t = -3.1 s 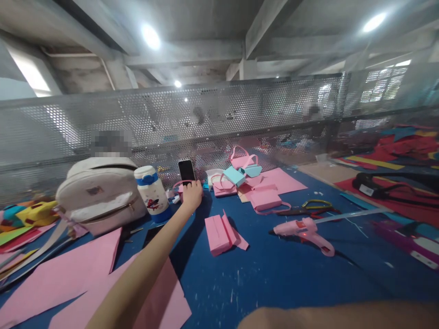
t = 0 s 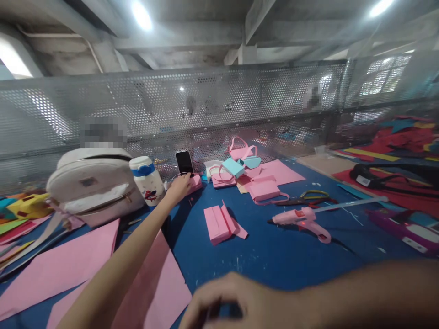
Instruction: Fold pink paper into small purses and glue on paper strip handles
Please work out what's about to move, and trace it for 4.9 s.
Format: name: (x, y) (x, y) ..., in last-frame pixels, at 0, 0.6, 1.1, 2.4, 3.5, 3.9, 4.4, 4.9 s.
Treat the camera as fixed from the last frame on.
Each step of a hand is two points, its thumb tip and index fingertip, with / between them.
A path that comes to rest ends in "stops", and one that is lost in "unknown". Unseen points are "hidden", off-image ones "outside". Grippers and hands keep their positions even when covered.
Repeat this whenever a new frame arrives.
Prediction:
folded pink paper purse: (219, 224) (219, 224) (218, 223) (224, 225) (221, 224) (222, 225) (210, 224) (219, 225)
left hand: (195, 183)/(194, 177) (193, 178)/(192, 172) (211, 221)/(210, 206) (215, 227)/(214, 209) (203, 217)/(205, 206) (214, 228)/(207, 206) (201, 220)/(205, 213) (208, 223)/(210, 212)

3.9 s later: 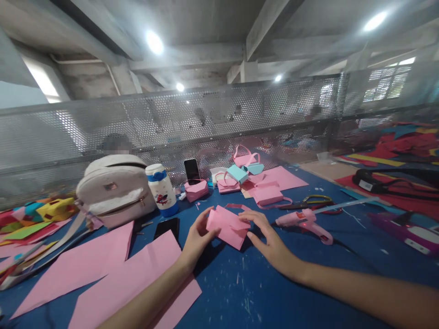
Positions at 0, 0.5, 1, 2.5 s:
folded pink paper purse: (228, 227) (216, 226) (225, 227) (227, 234)
left hand: (221, 225)/(214, 207) (210, 218)/(212, 214) (216, 221)/(217, 213) (220, 224)/(220, 215)
right hand: (249, 230)/(241, 219) (247, 234)/(240, 216) (250, 227)/(246, 231) (246, 240)/(248, 238)

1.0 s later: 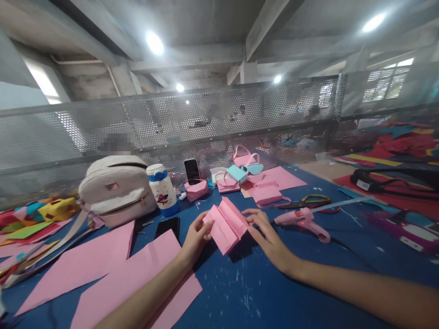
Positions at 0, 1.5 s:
right hand: (249, 226)/(245, 229) (245, 238)/(247, 236)

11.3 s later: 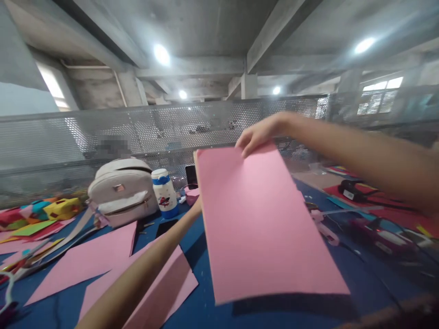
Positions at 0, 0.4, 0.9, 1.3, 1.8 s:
stack of large pink paper sheets: (261, 224) (245, 274) (240, 257) stops
light blue paper purse: hidden (232, 190) (233, 190) (241, 189) (246, 181)
right hand: (242, 153)/(258, 156) (221, 222)/(221, 217) (211, 274)/(213, 271) (210, 270)/(214, 268) (210, 267)/(215, 266)

